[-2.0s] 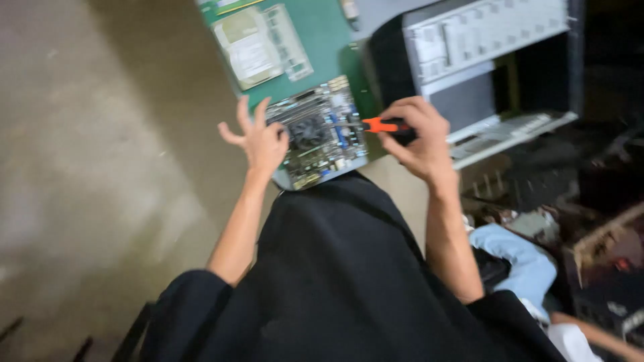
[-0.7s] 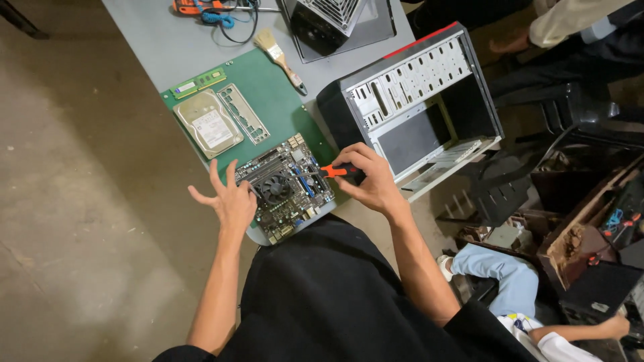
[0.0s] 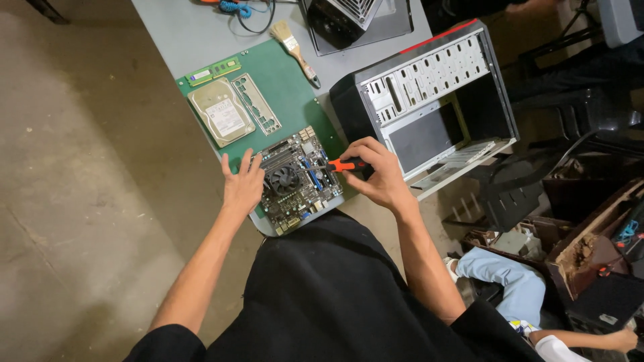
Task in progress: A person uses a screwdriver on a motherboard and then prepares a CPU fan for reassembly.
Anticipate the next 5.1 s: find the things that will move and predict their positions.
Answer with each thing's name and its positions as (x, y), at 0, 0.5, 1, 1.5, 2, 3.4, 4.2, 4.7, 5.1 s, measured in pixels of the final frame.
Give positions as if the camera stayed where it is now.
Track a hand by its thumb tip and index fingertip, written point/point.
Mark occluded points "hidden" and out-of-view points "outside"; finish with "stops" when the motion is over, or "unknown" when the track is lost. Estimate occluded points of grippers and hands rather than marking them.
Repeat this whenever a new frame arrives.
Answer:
orange and black screwdriver: (340, 166) (344, 166) (342, 169) (344, 175) (347, 181) (299, 183) (263, 166) stops
left hand: (257, 175)/(258, 177) (255, 172)/(256, 177) (259, 169)/(258, 174) (260, 176)/(259, 176) (261, 175)/(257, 178) (251, 181)/(259, 188) (256, 198)/(259, 192) stops
right hand: (341, 171)/(341, 159) (346, 170)/(345, 160) (346, 173)/(344, 163) (347, 180)/(346, 169) (351, 185)/(349, 175) (307, 180)/(308, 172) (267, 162)/(265, 153) (268, 156)/(266, 147) (269, 156)/(267, 148)

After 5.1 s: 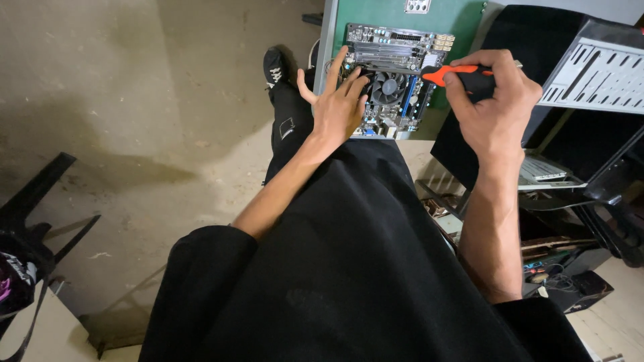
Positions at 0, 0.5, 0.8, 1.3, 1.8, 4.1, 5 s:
orange and black screwdriver: (438, 75) (431, 81) (429, 91) (419, 100) (412, 100) (478, 160) (428, 143)
left hand: (363, 90)/(367, 82) (368, 92)/(367, 83) (360, 87)/(367, 87) (352, 63)/(372, 69) (356, 64)/(362, 70) (350, 31)/(350, 29) (344, 91)/(352, 90)
right hand: (450, 74)/(464, 65) (442, 88)/(439, 81) (432, 89)/(461, 78) (427, 116)/(446, 89) (425, 115)/(437, 93) (498, 176)/(523, 175) (444, 149)/(459, 147)

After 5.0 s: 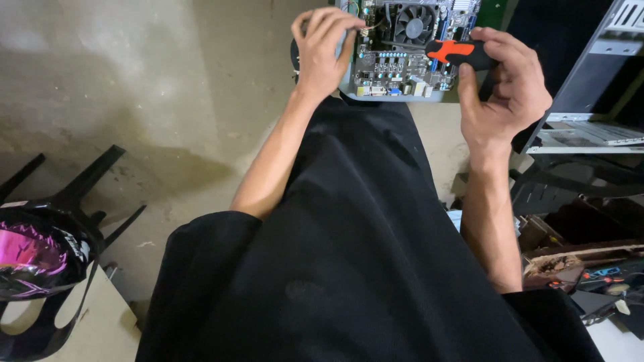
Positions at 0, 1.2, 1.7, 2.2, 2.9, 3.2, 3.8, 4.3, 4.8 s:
orange and black screwdriver: (447, 51) (415, 72) (433, 57) (437, 56) (433, 69) (433, 69) (433, 66) (430, 32) (445, 50)
left hand: (354, 27)/(363, 24) (421, 78)/(402, 67) unknown
right hand: (468, 58)/(486, 48) (423, 90)/(421, 56) (435, 81)/(455, 51) (456, 61)/(463, 38) (427, 78)/(462, 50) (442, 68)/(452, 46) (435, 63)/(443, 53) (420, 28)/(466, 15) (452, 59)/(445, 33)

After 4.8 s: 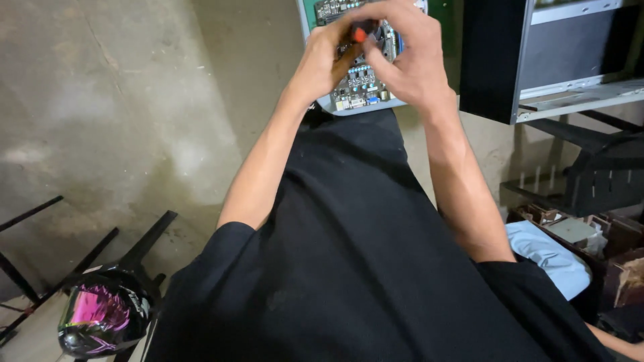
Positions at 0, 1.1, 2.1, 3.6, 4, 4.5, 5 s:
orange and black screwdriver: (359, 33) (377, 38) (401, 32) (546, 48) (558, 62) (572, 20) (587, 46)
black CPU fan with heatsink: (354, 46) (354, 46) (354, 46) (354, 46) (370, 38) (368, 42) (364, 41)
left hand: (369, 38)/(376, 18) (344, 68)/(340, 54) (342, 60)/(347, 56) unknown
right hand: (371, 40)/(351, 19) (387, 45)/(375, 23) (405, 33)/(411, 10) (574, 50)/(617, 34) (598, 14)/outside outside (590, 2)/outside

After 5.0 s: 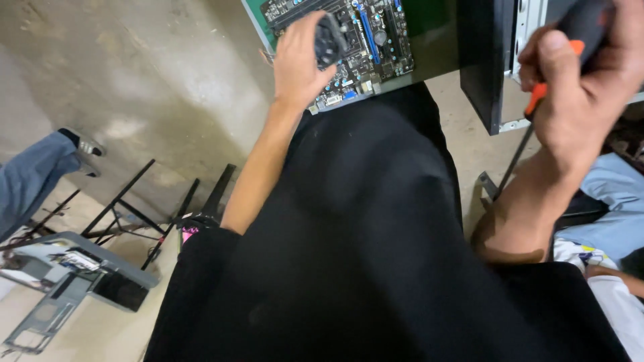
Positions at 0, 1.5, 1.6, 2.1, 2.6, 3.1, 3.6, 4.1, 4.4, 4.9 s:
orange and black screwdriver: (540, 93) (504, 136) (489, 120) (391, 89) (404, 59) (394, 65) (390, 68) (385, 71) (387, 72) (336, 96)
black CPU fan with heatsink: (326, 41) (296, 59) (293, 57) (296, 95) (332, 88) (335, 84) hidden hidden hidden (343, 82)
left hand: (334, 63)/(323, 17) (298, 71)/(293, 20) (302, 71)/(287, 20) (309, 109)/(299, 70) (337, 102)/(343, 31) (338, 88)/(353, 21) (332, 83)/(355, 19) (335, 83)/(356, 20) (336, 83)/(357, 20) (343, 84)/(357, 18)
right hand: (552, 29)/outside (562, 108)/(542, 77) (553, 107)/(540, 68) (401, 97)/(432, 77) (422, 57)/(469, 33) (412, 64)/(442, 46) (408, 69)/(435, 53) (398, 74)/(426, 57) (400, 72)/(429, 59) (340, 107)/(345, 95)

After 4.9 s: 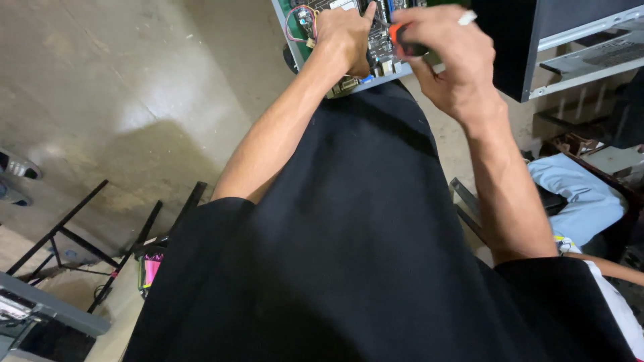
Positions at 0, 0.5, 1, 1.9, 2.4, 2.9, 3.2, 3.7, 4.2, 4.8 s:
orange and black screwdriver: (399, 36) (405, 37) (389, 43) (418, 20) (405, 22) (407, 16) (402, 21) (401, 25) stops
black CPU fan with heatsink: (357, 62) (353, 61) (363, 65) (363, 60) (384, 70) (388, 72) (387, 73) (389, 77) stops
left hand: (357, 64)/outside (347, 76)/(368, 22) (359, 84)/(385, 33) (358, 93)/(397, 31) (382, 100)/(386, 61) (380, 102)/(416, 34) (380, 101)/(405, 46) (382, 103)/(403, 50) (388, 102)/(398, 57) (385, 100)/(401, 47)
right hand: (403, 49)/(410, 33) (404, 48)/(421, 33) (398, 48)/(391, 35) (428, 23)/outside (415, 26)/(427, 4) (385, 46)/outside (390, 34)/outside (386, 41)/(431, 16) (396, 39)/(429, 13) (396, 46)/outside

